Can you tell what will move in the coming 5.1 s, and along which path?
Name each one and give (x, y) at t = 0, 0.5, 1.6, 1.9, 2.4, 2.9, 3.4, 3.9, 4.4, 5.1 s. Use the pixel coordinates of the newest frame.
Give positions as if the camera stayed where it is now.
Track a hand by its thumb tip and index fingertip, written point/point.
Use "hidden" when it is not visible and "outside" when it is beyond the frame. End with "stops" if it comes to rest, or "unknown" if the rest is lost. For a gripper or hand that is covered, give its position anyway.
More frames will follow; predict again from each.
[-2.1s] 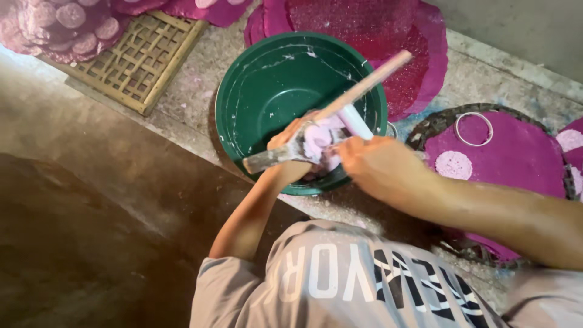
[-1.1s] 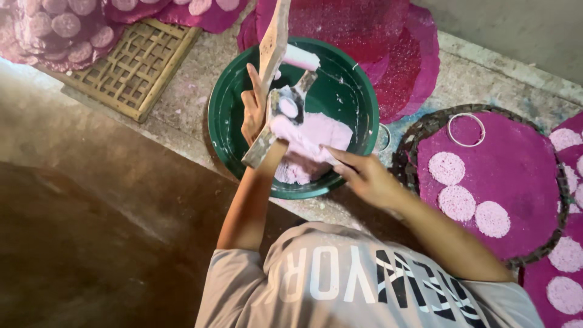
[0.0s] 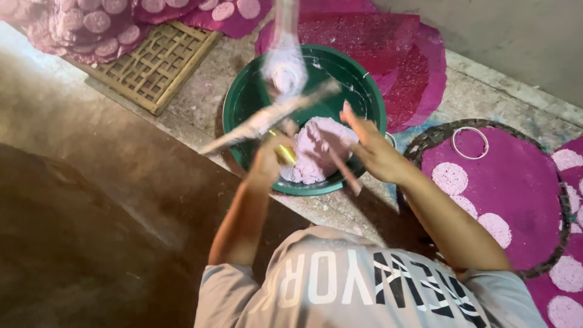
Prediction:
wooden dough press base with brass cylinder: (269, 117) (373, 205) (573, 231) (555, 211) (543, 213) (541, 226) (555, 235) (460, 214) (466, 190) (454, 182)
wooden-handled white press plunger: (284, 62) (467, 226) outside outside outside (582, 274) outside (495, 225) (498, 182) (476, 175)
white ring mold: (470, 143) (470, 143) (470, 143) (443, 163) (394, 109) (394, 105) (447, 175) (447, 180) stops
round woven tray lined with magenta mesh: (487, 196) (487, 196) (472, 195) (490, 185) stops
left hand: (290, 141)/(291, 127) (388, 216)/(400, 199) (402, 161)/(403, 149) (405, 182)/(417, 167) (371, 126)/(375, 122) (386, 137)/(391, 130) (422, 187)/(429, 188) (444, 137)/(481, 137) (434, 133)/(442, 124) (421, 127)/(426, 128)
right hand: (352, 136)/(352, 103) (454, 242)/(465, 214) (537, 293)/(534, 256) (526, 274)/(523, 237) (513, 282)/(510, 244) (516, 286)/(508, 249) (526, 289)/(521, 255) (524, 248)/(471, 241) (526, 206)/(497, 229) (499, 192)/(498, 227)

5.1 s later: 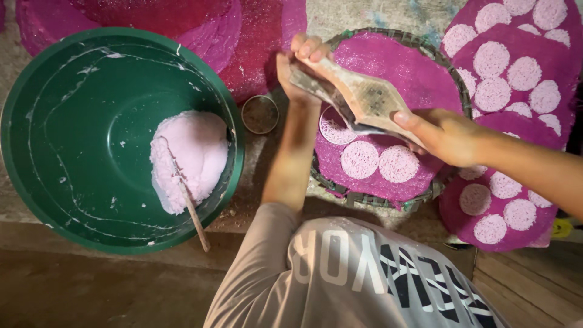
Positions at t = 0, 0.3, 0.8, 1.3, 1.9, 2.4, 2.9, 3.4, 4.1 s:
wooden dough press base with brass cylinder: (351, 118) (331, 114) (334, 108) (331, 86) (502, 116) (505, 126) (479, 124) (352, 125) (335, 106)
wooden-handled white press plunger: (372, 98) (356, 99) (359, 92) (372, 89) (539, 142) (547, 145) (518, 146) (369, 98) (347, 86)
white ring mold: (338, 126) (338, 126) (338, 126) (338, 126) (341, 81) (329, 64) (330, 101) (325, 119) (325, 119)
left hand: (289, 54)/(294, 55) (271, 45)/(279, 45) (275, 41)/(284, 40) (288, 45)/(303, 34) (335, 106)/(338, 40) (303, 90)/(300, 64) (322, 129)/(327, 120) (259, 47)/(298, 46) (260, 53)/(273, 60)
right hand: (400, 116)/(411, 147) (381, 117)/(381, 140) (386, 106)/(389, 136) (399, 126)/(380, 124) (535, 186)/(481, 150) (531, 191)/(497, 144) (510, 194)/(469, 145) (398, 113)/(396, 145) (367, 101)/(392, 118)

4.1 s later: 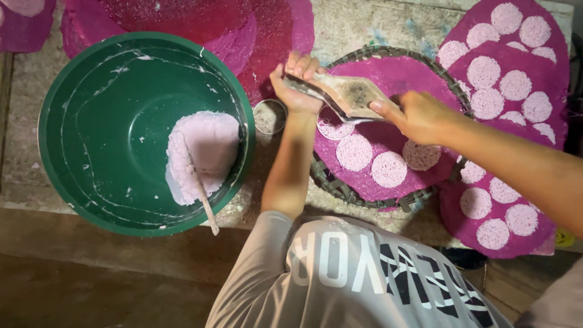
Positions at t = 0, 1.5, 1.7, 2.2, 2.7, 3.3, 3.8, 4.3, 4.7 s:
wooden dough press base with brass cylinder: (344, 112) (390, 91) (469, 122) (538, 176) (373, 247) (208, 274) (85, 232) (121, 207) (111, 210)
wooden-handled white press plunger: (355, 95) (420, 97) (495, 129) (561, 189) (435, 296) (324, 326) (63, 164) (78, 158) (65, 163)
wooden-handled dough knife: (201, 191) (201, 191) (201, 191) (201, 191) (201, 191) (201, 191) (201, 191) (189, 155) (223, 197)
white ring mold: (335, 122) (342, 120) (343, 118) (397, 111) (401, 124) stops
left hand: (279, 64)/(290, 71) (330, 126)/(329, 83) (335, 141)/(345, 88) (380, 134)/(414, 77) (393, 253)/(399, 243) (217, 288)/(223, 272) (124, 223)/(116, 204) (140, 195)/(125, 179) (126, 195)/(96, 178)
right hand: (373, 107)/(396, 125) (431, 144)/(406, 136) (495, 171)/(453, 155) (548, 221)/(512, 191) (463, 289)/(479, 242) (342, 326)/(339, 288) (176, 184)/(170, 171) (219, 156)/(193, 155) (246, 200)/(225, 196)

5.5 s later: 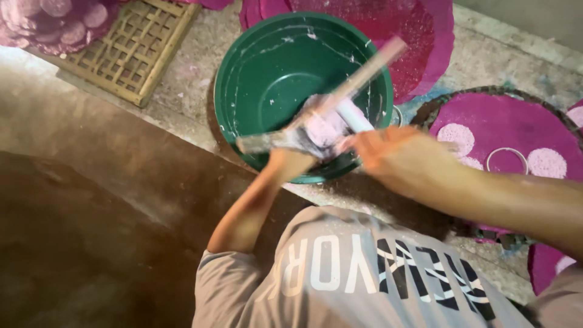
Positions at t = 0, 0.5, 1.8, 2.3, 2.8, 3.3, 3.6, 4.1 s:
wooden dough press base with brass cylinder: (301, 138) (276, 97) (306, 126) (276, 102) (219, 83) (384, 178) (443, 216) (558, 179)
wooden-handled white press plunger: (337, 96) (281, 38) (341, 80) (266, 39) (224, 26) (545, 150) (524, 243) outside
wooden-handled dough knife: (344, 146) (344, 145) (368, 127) (315, 98) (305, 136) (308, 146) (310, 152) (310, 152)
left hand: (330, 140)/(322, 109) (299, 93)/(273, 63) (328, 136)/(316, 91) (289, 107)/(274, 82) (255, 95)/(250, 84) (410, 198)/(424, 170) (452, 227)/(468, 206) (565, 176)/outside
right hand: (381, 159)/(368, 142) (360, 149)/(349, 127) (349, 141)/(350, 132) (335, 121)/(328, 103) (323, 145)/(315, 124) (530, 166)/(553, 104) (505, 252)/(515, 228) outside/(549, 234)

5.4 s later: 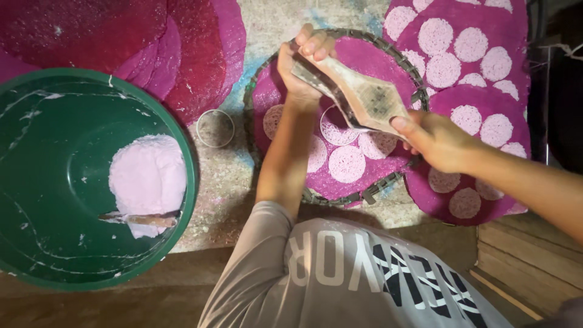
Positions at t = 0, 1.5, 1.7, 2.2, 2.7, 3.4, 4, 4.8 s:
wooden dough press base with brass cylinder: (346, 109) (424, 99) (468, 114) (487, 135) (365, 113) (320, 108) (307, 99) (321, 79)
wooden-handled white press plunger: (372, 98) (466, 116) (510, 134) (527, 159) (405, 113) (336, 91) (322, 82) (340, 68)
white ring mold: (340, 126) (351, 129) (352, 126) (328, 91) (320, 108) stops
left hand: (289, 46)/(300, 47) (340, 146)/(358, 94) (343, 152)/(361, 95) (323, 116)/(329, 67) (317, 100)/(341, 71) (247, 63)/(261, 72) (237, 43)/(253, 54) (251, 25)/(285, 23)
right hand: (399, 119)/(410, 145) (472, 165)/(427, 145) (506, 181)/(454, 147) (527, 200)/(479, 152) (428, 138)/(400, 155) (360, 96)/(378, 122) (349, 88)/(362, 110) (369, 77)/(377, 97)

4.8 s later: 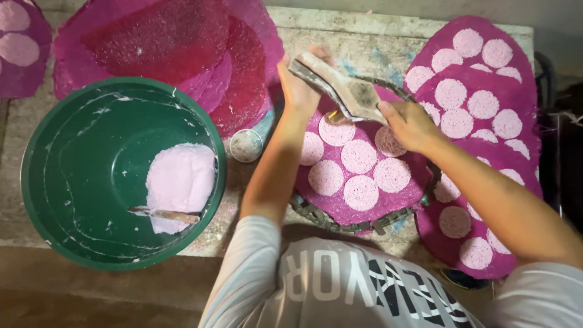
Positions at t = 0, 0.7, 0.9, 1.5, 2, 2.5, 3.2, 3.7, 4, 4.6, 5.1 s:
wooden dough press base with brass cylinder: (342, 103) (427, 112) (460, 144) (494, 175) (314, 269) (118, 269) (70, 233) (70, 236) (49, 229) (132, 221) (113, 221)
wooden-handled white press plunger: (358, 95) (443, 115) (479, 145) (519, 178) (354, 300) (260, 314) (28, 188) (26, 191) (5, 185) (148, 166) (107, 166)
wooden-handled dough knife: (167, 214) (167, 214) (167, 214) (167, 214) (167, 214) (167, 214) (142, 194) (166, 200) (185, 205) (177, 201) (128, 242)
white ring mold: (337, 128) (339, 117) (340, 119) (378, 95) (368, 89) stops
left hand: (288, 56)/(316, 57) (331, 137)/(335, 87) (337, 140)/(342, 85) (389, 137)/(419, 74) (337, 308)/(356, 281) (159, 293)/(173, 258) (87, 214)/(47, 208) (89, 214)/(47, 213) (69, 209)/(23, 205) (162, 212)/(145, 189) (137, 209)/(92, 182)
right hand: (382, 102)/(389, 122) (453, 137)/(416, 140) (481, 170)/(440, 168) (494, 210)/(463, 194) (378, 310)/(372, 244) (271, 299)/(276, 272) (174, 205)/(156, 192) (175, 199)/(179, 194) (201, 198)/(190, 198) (175, 221)/(167, 213) (141, 244)/(133, 234)

